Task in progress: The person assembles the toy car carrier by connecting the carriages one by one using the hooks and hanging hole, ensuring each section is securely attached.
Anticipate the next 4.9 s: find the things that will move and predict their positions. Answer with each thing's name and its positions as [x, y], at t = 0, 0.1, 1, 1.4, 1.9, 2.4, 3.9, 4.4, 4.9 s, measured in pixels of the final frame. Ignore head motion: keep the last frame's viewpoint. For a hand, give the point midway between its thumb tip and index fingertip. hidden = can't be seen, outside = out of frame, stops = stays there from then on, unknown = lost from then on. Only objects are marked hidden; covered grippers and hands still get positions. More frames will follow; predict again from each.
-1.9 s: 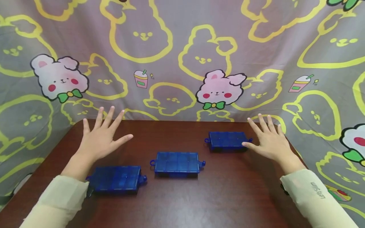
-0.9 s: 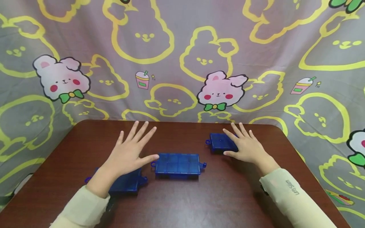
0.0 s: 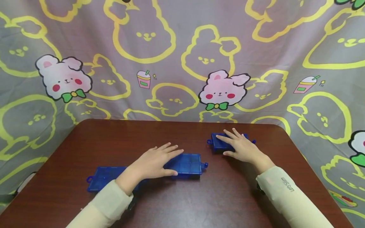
blue translucent toy carriage: [230, 141] [230, 141] [232, 144] [234, 146] [236, 149] [236, 154] [231, 163] stops
right hand: [220, 146] [220, 145] [221, 148] [223, 150] [225, 153] [225, 159] [219, 168] stops

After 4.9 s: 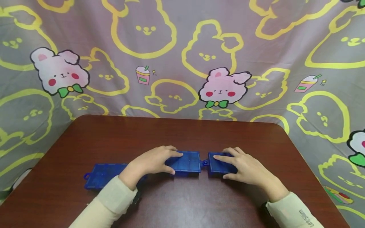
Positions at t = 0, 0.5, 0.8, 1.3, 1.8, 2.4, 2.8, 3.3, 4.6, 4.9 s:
blue translucent toy carriage: [113, 175] [113, 175] [113, 175] [113, 175] [117, 176] [117, 175] [118, 172] [119, 168] [124, 163] [125, 162]
left hand: [179, 165] [178, 163] [170, 162] [147, 169] [136, 179] [137, 179] [137, 176] [137, 171] [142, 165] [143, 165]
right hand: [218, 168] [219, 168] [214, 163] [197, 159] [181, 163] [174, 166] stops

